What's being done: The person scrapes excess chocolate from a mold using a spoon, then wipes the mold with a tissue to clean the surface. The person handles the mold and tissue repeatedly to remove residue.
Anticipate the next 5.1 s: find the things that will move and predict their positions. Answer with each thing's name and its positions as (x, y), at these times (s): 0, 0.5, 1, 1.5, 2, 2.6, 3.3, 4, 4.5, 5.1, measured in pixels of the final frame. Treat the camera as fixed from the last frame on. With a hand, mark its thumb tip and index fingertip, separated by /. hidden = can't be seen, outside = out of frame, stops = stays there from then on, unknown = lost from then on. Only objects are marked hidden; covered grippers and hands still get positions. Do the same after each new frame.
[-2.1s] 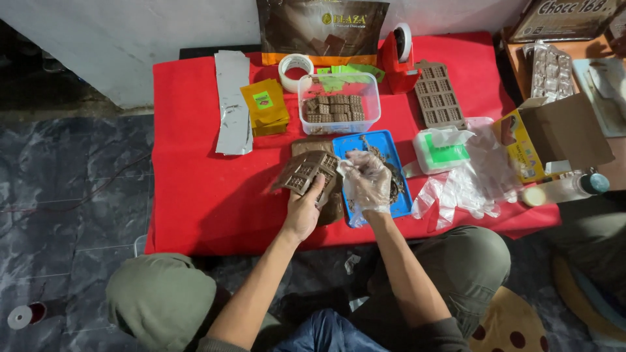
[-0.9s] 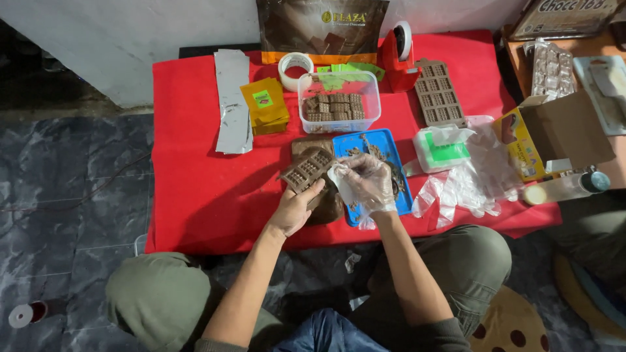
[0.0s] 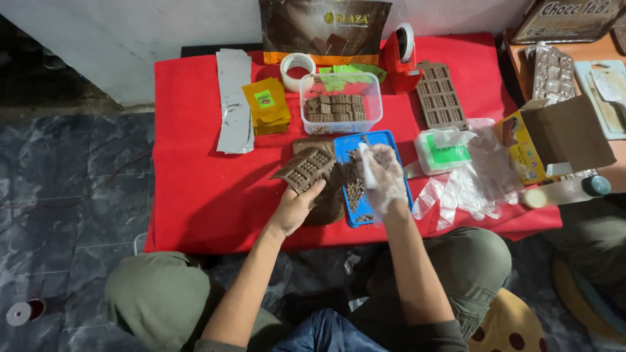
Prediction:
white tissue: (367, 166) (351, 174) (330, 178) (334, 175) (347, 167) (349, 169) (350, 168) (346, 170) (327, 184) (326, 185)
left hand: (323, 179)/(317, 165) (329, 182)/(323, 166) (329, 192)/(327, 172) (335, 189)/(329, 170) (335, 187)/(328, 172) (333, 194)/(325, 173) (333, 193)/(326, 172) (331, 192)/(325, 170) (325, 199)/(328, 177) (321, 196)/(328, 173)
right hand: (367, 152)/(371, 148) (354, 158)/(356, 146) (330, 163)/(331, 160) (335, 163)/(340, 152) (355, 152)/(356, 153) (348, 156)/(353, 154) (361, 154)/(362, 156) (354, 154)/(356, 157) (335, 166)/(334, 165) (332, 168)/(331, 167)

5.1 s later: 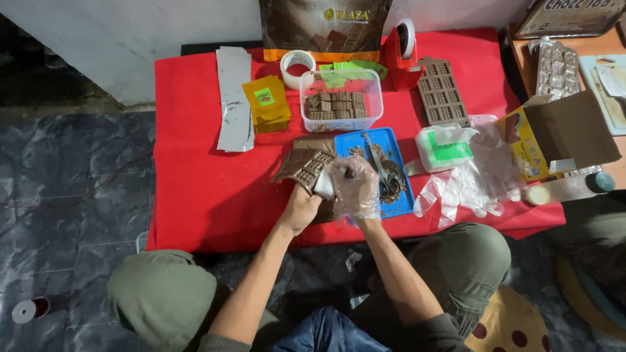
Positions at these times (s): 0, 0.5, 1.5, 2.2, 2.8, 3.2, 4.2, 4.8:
white tissue: (326, 183) (328, 175) (322, 177) (318, 187) (320, 193) (314, 179) (318, 172) (318, 169)
left hand: (321, 194)/(328, 171) (328, 189)/(327, 172) (307, 164)/(318, 163) (299, 161)/(321, 165) (303, 157)/(312, 159) (302, 159)/(309, 163) (305, 162)/(325, 164) (304, 159)/(322, 162)
right hand: (332, 166)/(331, 165) (335, 167)/(337, 157) (327, 186)/(320, 176) (322, 195)/(320, 184) (326, 194)/(322, 190) (312, 194)/(317, 176) (320, 174)/(312, 172) (318, 179)/(312, 170)

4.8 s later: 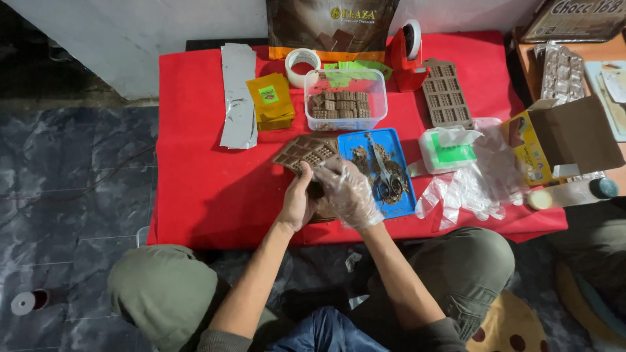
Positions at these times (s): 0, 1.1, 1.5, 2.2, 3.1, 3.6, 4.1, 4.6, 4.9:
brown silicone chocolate mold: (309, 159) (313, 164) (314, 162) (319, 170) (315, 166) (320, 178) (318, 157) (307, 162) (314, 176)
white tissue: (322, 168) (337, 158) (340, 160) (352, 156) (340, 166) (354, 159) (345, 162) (336, 164) (321, 164)
left hand: (308, 158)/(325, 162) (305, 158)/(314, 159) (308, 164)/(318, 160) (308, 166)/(312, 168) (302, 162)/(318, 161) (307, 173)/(311, 173) (281, 157)/(304, 144) (296, 153)/(305, 159) (303, 159)/(308, 190)
right hand: (321, 178)/(315, 170) (343, 164)/(339, 159) (346, 161)/(342, 154) (351, 162)/(345, 152) (345, 175)/(337, 168) (350, 158)/(343, 162) (337, 166)/(344, 171) (339, 166)/(343, 159) (316, 161)/(322, 157)

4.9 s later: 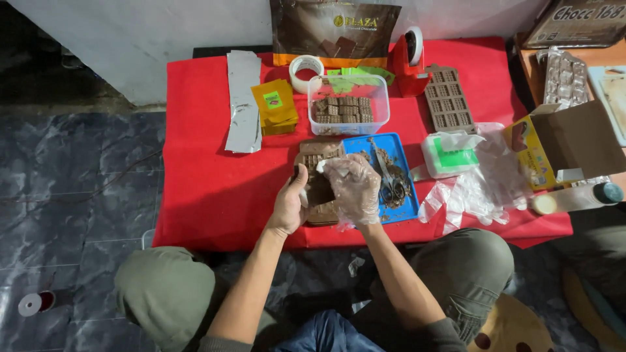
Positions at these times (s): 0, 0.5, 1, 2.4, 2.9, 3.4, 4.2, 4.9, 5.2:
white tissue: (324, 166) (331, 156) (350, 149) (315, 168) (313, 168) (354, 154) (327, 169) (323, 166) (321, 168)
left hand: (306, 161)/(311, 193) (306, 168)/(315, 173) (298, 163)/(327, 164) (325, 186)/(330, 156) (325, 185)/(327, 154) (323, 185)/(327, 154) (324, 192)/(326, 158) (325, 196)/(321, 156) (324, 195)/(321, 154)
right hand: (320, 164)/(325, 159) (330, 155)/(335, 153) (350, 148)/(354, 148) (320, 172)/(323, 170) (320, 170)/(324, 168) (358, 156)/(351, 141) (322, 177)/(325, 163) (317, 174)/(321, 166) (318, 171)/(323, 164)

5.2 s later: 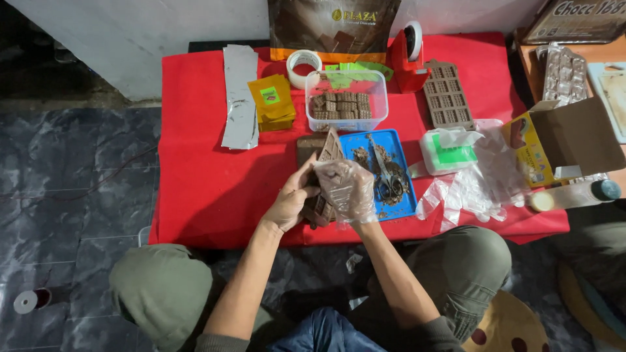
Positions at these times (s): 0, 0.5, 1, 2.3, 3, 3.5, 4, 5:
brown silicone chocolate mold: (325, 181) (316, 178) (315, 178) (313, 176) (311, 165) (316, 172) (310, 171) (317, 184)
white tissue: (319, 167) (334, 162) (330, 167) (335, 167) (321, 170) (344, 161) (335, 166) (319, 175)
left hand: (322, 194)/(318, 153) (303, 182)/(310, 158) (308, 163)/(319, 163) (315, 165)/(316, 159) (312, 161)/(318, 163) (309, 165)/(322, 166) (303, 155)/(313, 155) (327, 186)/(323, 173)
right hand: (316, 170)/(320, 163) (332, 163)/(339, 155) (323, 167)/(327, 161) (331, 159)/(334, 151) (318, 167)/(321, 163) (345, 154)/(347, 149) (333, 161)/(336, 154) (319, 171)/(315, 175)

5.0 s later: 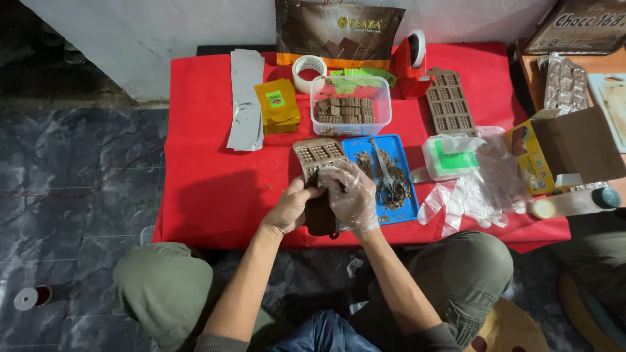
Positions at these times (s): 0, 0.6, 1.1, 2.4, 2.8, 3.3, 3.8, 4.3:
brown silicone chocolate mold: (321, 185) (329, 183) (329, 182) (328, 188) stops
white tissue: (324, 176) (341, 167) (326, 171) (320, 177) (330, 168) (349, 163) (320, 177) (331, 168)
left hand: (331, 188)/(328, 175) (336, 185)/(329, 189) (334, 180)/(340, 178) (328, 188)/(332, 163) (335, 191)/(335, 161) (330, 179)/(314, 160) (321, 189)/(317, 159) (337, 188)/(337, 157)
right hand: (324, 172)/(320, 176) (336, 160)/(336, 157) (323, 168)/(327, 162) (318, 173)/(316, 176) (330, 159)/(331, 162) (350, 156)/(350, 153) (318, 172)/(322, 169) (331, 160)/(335, 159)

